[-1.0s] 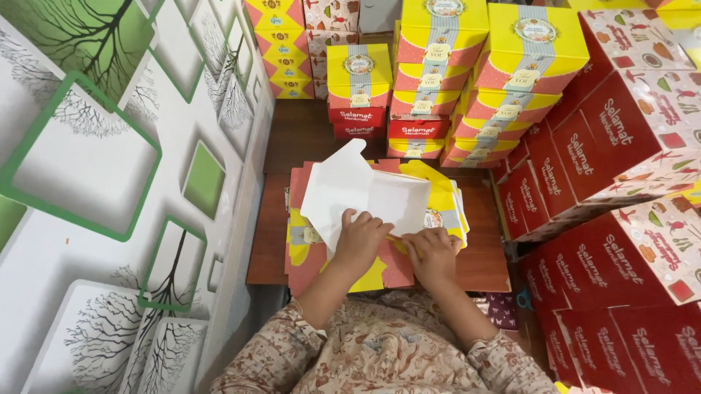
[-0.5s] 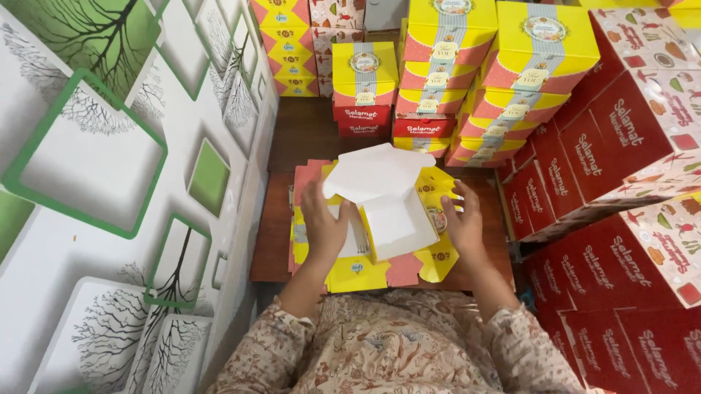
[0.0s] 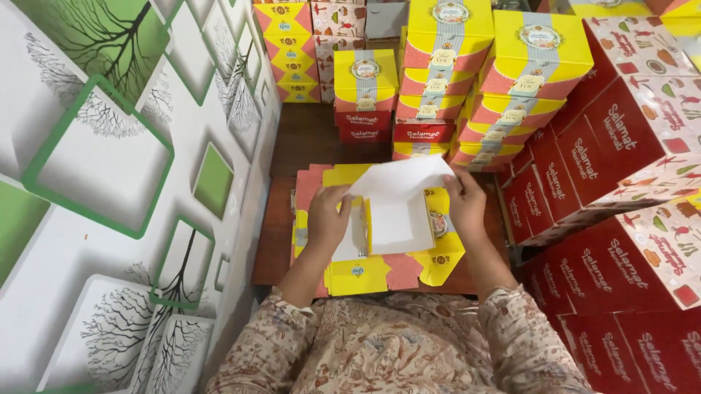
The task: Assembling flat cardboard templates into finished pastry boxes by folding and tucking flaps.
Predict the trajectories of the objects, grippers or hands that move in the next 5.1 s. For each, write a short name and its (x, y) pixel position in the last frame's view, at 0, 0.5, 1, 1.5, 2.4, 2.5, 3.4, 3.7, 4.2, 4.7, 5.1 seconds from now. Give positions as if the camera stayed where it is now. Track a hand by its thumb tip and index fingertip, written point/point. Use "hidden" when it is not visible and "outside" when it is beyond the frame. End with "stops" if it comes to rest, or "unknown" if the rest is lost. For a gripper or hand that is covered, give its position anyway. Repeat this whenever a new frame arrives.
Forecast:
yellow and pink pastry box: (399, 217) (400, 220) (400, 219) (400, 204) (398, 206) (397, 206) (397, 211) (399, 211) (384, 208) (345, 102) (356, 48)
left hand: (351, 198)/(353, 190) (366, 234)/(364, 201) (372, 240)/(364, 205) (371, 223)/(373, 191) (375, 231)/(376, 214) (375, 232)/(376, 218) (366, 242)/(372, 227) (371, 243)/(365, 218) (367, 241)/(383, 230) (333, 135)/(337, 109) (351, 83)/(353, 44)
right hand: (442, 176)/(444, 170) (429, 230)/(433, 204) (417, 236)/(431, 205) (427, 225)/(429, 196) (418, 237)/(421, 221) (419, 236)/(423, 223) (426, 244)/(422, 235) (430, 246)/(425, 238) (417, 241)/(412, 236) (417, 239)/(414, 234) (417, 239)/(415, 230)

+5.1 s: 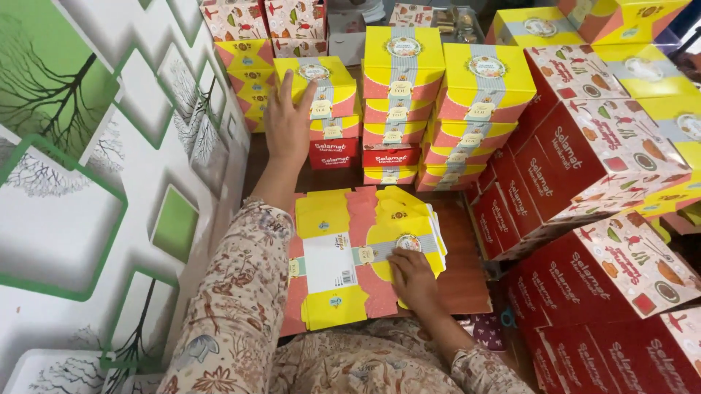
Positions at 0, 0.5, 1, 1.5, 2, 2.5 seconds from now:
left hand: (313, 119)/(311, 83) (306, 127)/(319, 94) (318, 222)/(292, 190) (317, 253)/(287, 233) stops
right hand: (391, 266)/(389, 257) (394, 265)/(389, 260) (394, 267)/(389, 261) (412, 253)/(435, 238) (412, 256)/(436, 242) (405, 262)/(432, 244)

